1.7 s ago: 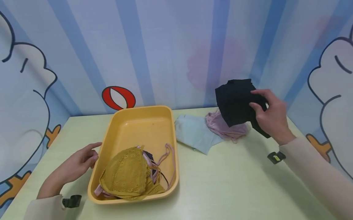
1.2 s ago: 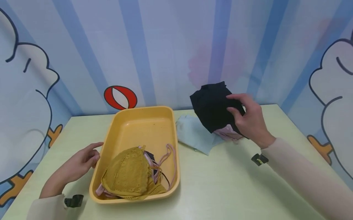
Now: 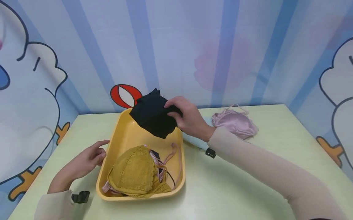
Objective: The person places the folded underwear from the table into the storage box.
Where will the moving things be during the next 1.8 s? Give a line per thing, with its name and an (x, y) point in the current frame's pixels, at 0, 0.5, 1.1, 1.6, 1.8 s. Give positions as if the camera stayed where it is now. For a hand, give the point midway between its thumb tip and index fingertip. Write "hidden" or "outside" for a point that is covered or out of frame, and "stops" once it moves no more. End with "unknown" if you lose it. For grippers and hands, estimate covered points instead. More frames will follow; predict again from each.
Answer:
black folded underwear: (155, 114) (136, 116) (153, 134) stops
right hand: (167, 110) (151, 116) (157, 128) (163, 123) (173, 118)

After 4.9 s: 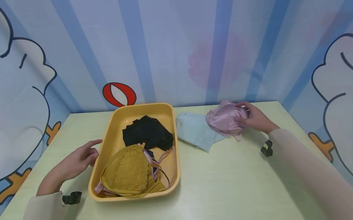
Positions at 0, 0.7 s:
light pink folded bra: (227, 119) (228, 108)
right hand: (230, 112) (229, 105)

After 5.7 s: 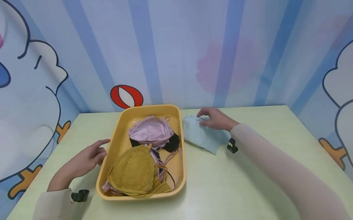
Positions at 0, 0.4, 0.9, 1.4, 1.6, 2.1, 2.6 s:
light blue folded underwear: (205, 133) (205, 133) (205, 133) (205, 133) (204, 129) (204, 112) (186, 107)
right hand: (196, 120) (198, 123) (198, 124) (200, 123) (201, 119) (205, 104) (191, 101)

